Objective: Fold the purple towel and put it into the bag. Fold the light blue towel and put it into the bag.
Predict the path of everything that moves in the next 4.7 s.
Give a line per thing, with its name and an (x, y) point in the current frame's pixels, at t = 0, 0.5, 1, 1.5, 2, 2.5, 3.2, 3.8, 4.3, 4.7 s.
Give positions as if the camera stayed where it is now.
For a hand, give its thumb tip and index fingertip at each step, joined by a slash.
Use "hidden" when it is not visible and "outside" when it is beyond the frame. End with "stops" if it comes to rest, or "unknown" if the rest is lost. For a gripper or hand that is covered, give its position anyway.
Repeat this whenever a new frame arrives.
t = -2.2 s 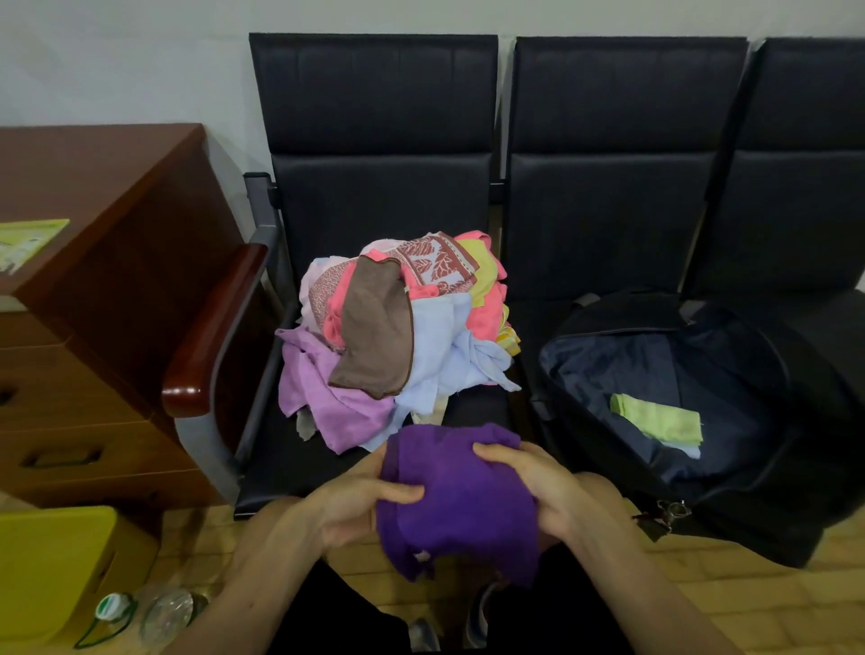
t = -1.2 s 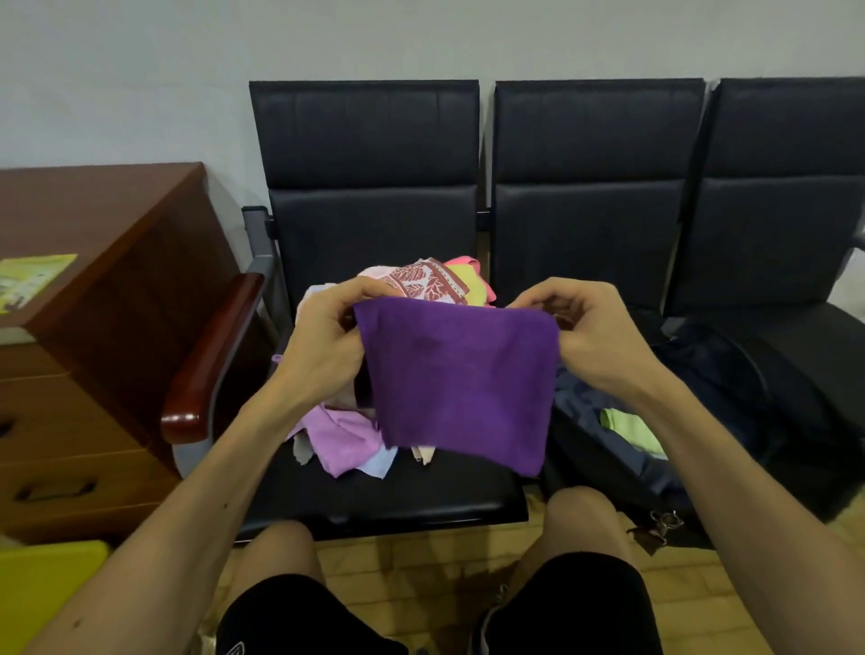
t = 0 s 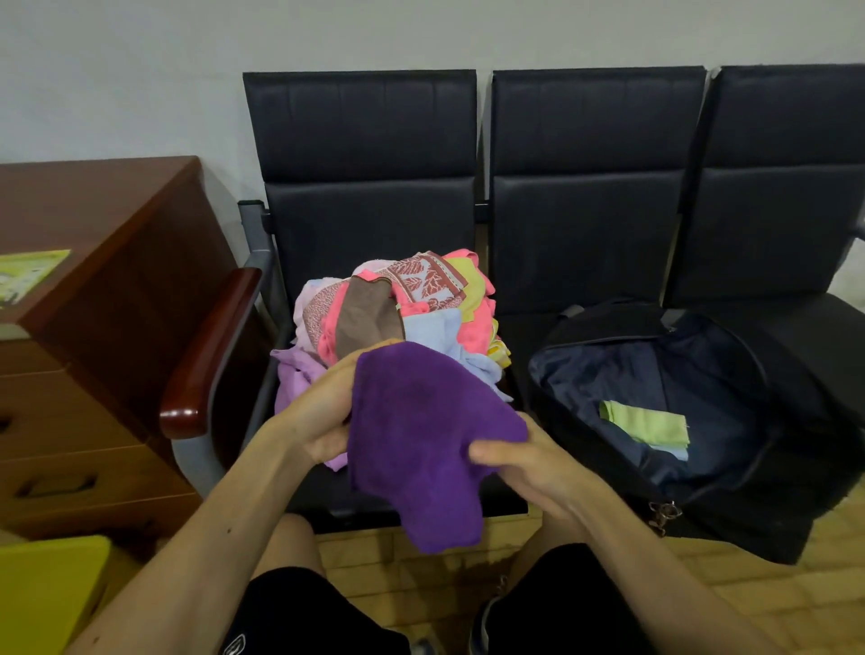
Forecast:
dark purple towel: (430, 439) (462, 466) (438, 481) (461, 460) (476, 462) (529, 476) (652, 410) (645, 416) stops
light blue towel: (446, 338) (446, 338) (446, 338) (446, 338) (446, 338) (446, 338) (446, 338) (446, 338) (446, 338) (443, 362)
left hand: (397, 356)/(405, 363) (364, 387)/(419, 411) (423, 443)/(431, 440) (429, 476)/(434, 430) (403, 452)/(428, 451) (462, 443)/(491, 431) (619, 402)/(629, 390) (611, 399)/(611, 394) (427, 419)/(423, 428) (405, 422)/(408, 418)
right hand: (462, 457)/(444, 426) (480, 427)/(467, 411) (479, 460)/(465, 452) (494, 476)/(486, 424) (539, 436)/(521, 409) (564, 471)/(572, 457) (679, 411)/(705, 409) (670, 420)/(723, 413) (474, 417)/(478, 409) (419, 430)/(417, 420)

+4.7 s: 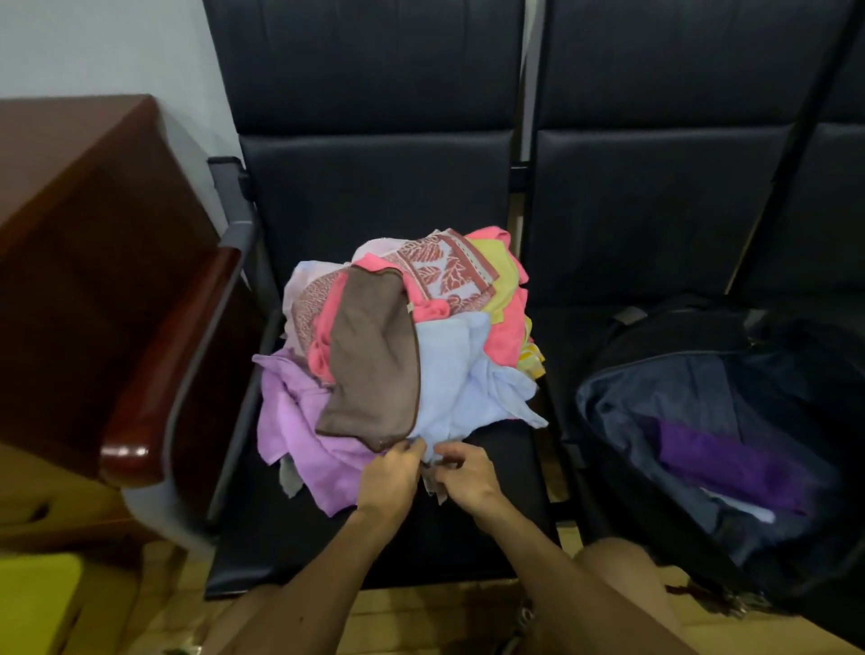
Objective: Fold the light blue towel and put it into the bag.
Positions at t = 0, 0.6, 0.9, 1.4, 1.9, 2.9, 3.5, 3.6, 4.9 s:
light blue towel: (466, 381) (461, 363) (479, 377) (486, 375) (392, 445) (479, 614) (445, 537) (475, 555) (431, 630)
left hand: (416, 459)/(420, 450) (451, 419)/(431, 424) (460, 288)/(435, 313) outside unknown
right hand: (434, 475)/(432, 459) (441, 416)/(434, 411) (462, 272)/(460, 260) unknown

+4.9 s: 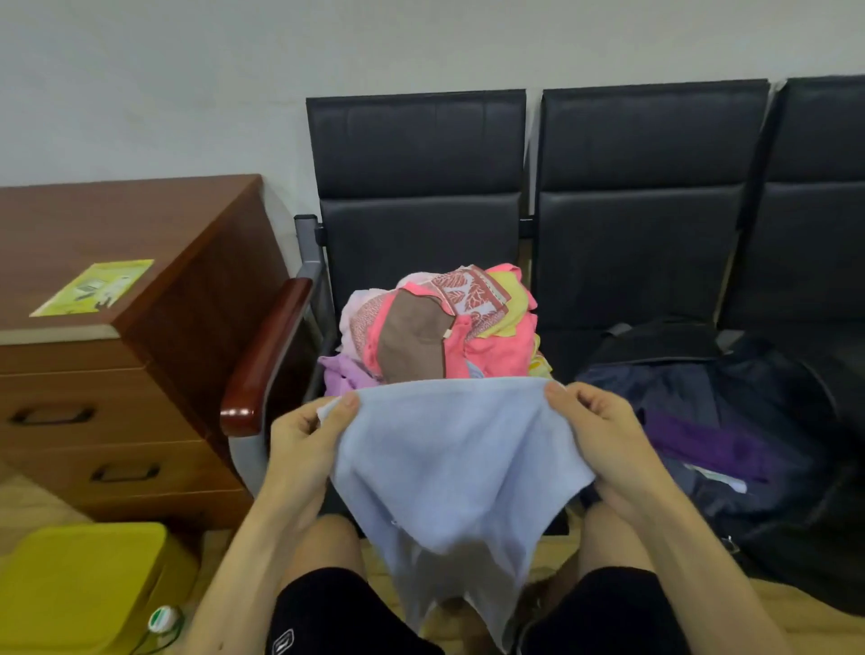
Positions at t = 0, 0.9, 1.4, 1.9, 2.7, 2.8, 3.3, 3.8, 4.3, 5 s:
light blue towel: (457, 479) (467, 506) (463, 517) (469, 476) (459, 442) (455, 450) (462, 432) (494, 400) (441, 490) (482, 458)
left hand: (354, 395)/(369, 405) (494, 462)/(486, 438) (469, 453)/(475, 437) (412, 391)/(421, 396) (451, 325)/(461, 328) (437, 323)/(447, 324) (416, 383)/(434, 374) (473, 513)/(486, 477) (437, 406)/(454, 407) (448, 438)/(465, 412)
right hand: (542, 387)/(553, 424) (488, 423)/(477, 432) (499, 447)/(486, 473) (524, 380)/(537, 411) (476, 447)/(472, 479) (488, 445)/(478, 473) (501, 316)/(460, 310) (563, 270)/(535, 264) (487, 425)/(438, 468) (514, 371)/(531, 397)

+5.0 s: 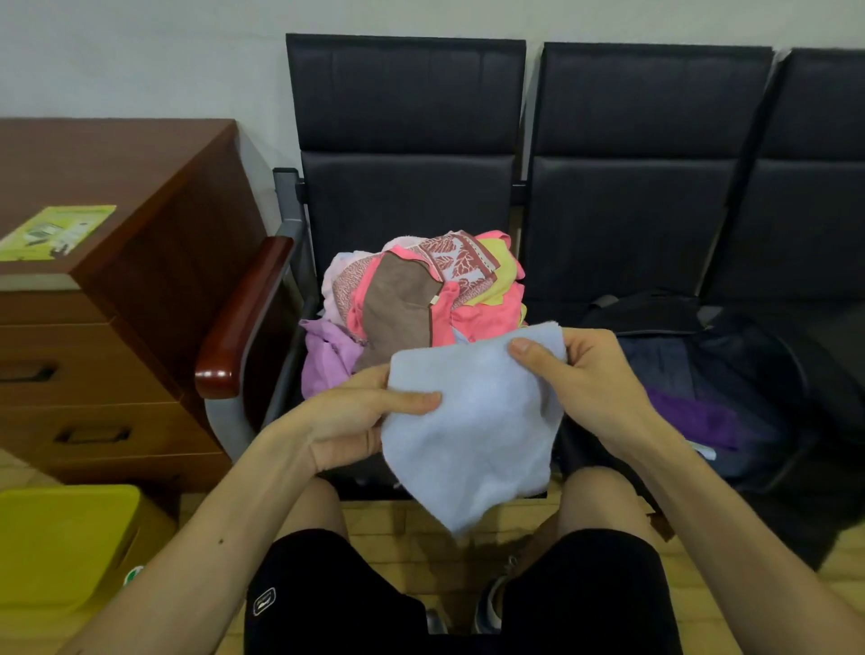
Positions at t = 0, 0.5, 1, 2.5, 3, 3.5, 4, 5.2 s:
light blue towel: (473, 421) (461, 417) (457, 406) (478, 461) (500, 458) (491, 446) (473, 368) (480, 433)
left hand: (440, 400)/(457, 375) (427, 331)/(432, 294) (413, 349)/(424, 342) (401, 337)/(414, 361) (450, 439)/(487, 457) (437, 402)/(428, 368) (427, 338)/(411, 299) (434, 307)/(443, 321)
right hand: (512, 333)/(524, 362) (524, 317)/(531, 269) (515, 335)/(522, 306) (493, 423)/(481, 402) (531, 424)/(504, 375) (522, 405)/(534, 357) (518, 334)/(516, 300) (524, 423)/(511, 386)

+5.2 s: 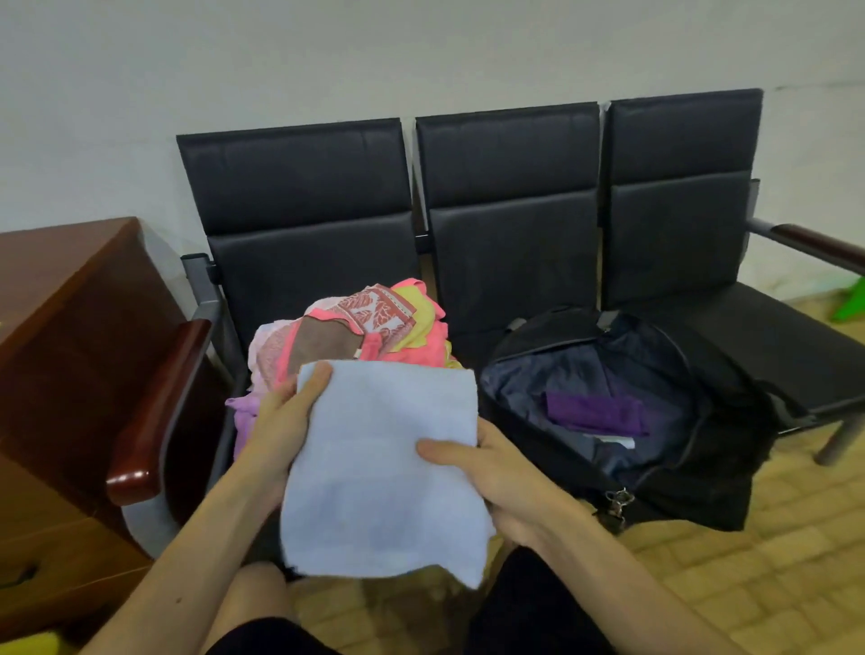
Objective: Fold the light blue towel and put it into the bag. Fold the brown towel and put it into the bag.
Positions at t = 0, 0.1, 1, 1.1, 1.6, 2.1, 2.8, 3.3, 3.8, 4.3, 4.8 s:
light blue towel: (385, 470) (412, 445) (600, 405) (603, 389) (582, 378) (575, 376) (565, 372) stops
brown towel: (322, 343) (322, 343) (322, 343) (322, 343) (322, 343) (322, 343) (322, 343) (312, 368) (308, 367) (347, 373) (385, 397)
left hand: (327, 362)/(341, 373) (328, 370)/(362, 379) (563, 373)/(570, 380) (564, 362)/(570, 370) (551, 355)/(552, 364) (548, 374)/(542, 363) (364, 457)/(364, 454) (343, 444)/(341, 443) (280, 351)/(292, 344) (294, 220)/(303, 232) (278, 453)/(294, 449)
right hand: (416, 451)/(403, 420) (432, 424)/(423, 398) (626, 374)/(622, 374) (626, 357)/(622, 360) (598, 359)/(596, 354) (598, 370)/(607, 363) (395, 453)/(388, 442) (359, 444)/(341, 434) (322, 346)/(316, 336) (325, 148)/(319, 156) (420, 210)/(413, 225)

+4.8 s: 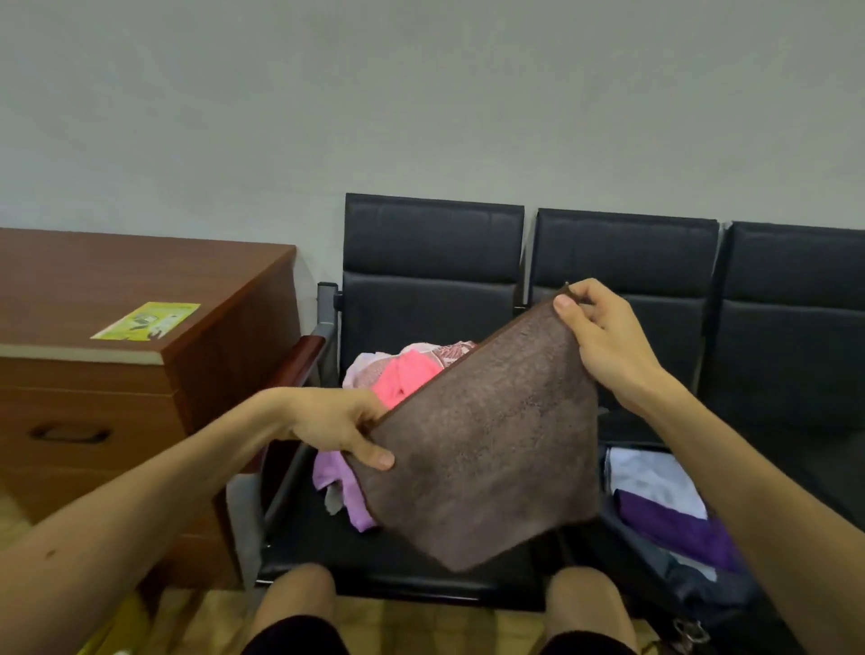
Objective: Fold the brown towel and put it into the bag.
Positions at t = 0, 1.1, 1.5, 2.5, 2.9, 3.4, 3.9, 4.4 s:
brown towel: (487, 439) (441, 540) (448, 544) (462, 519) (451, 510) (467, 570) (460, 595) (484, 484)
left hand: (394, 459)/(403, 461) (382, 456)/(393, 466) (445, 459)/(461, 460) (451, 442)/(468, 454) (416, 409)/(424, 431) (423, 457)/(451, 481) (435, 526)/(442, 531) (426, 403)/(445, 397)
right hand: (558, 292)/(548, 302) (521, 461)/(519, 458) (464, 470)/(464, 466) (506, 488)/(518, 446) (476, 492)/(470, 477) (479, 495)/(467, 483) (480, 536)/(477, 536) (524, 406)/(513, 401)

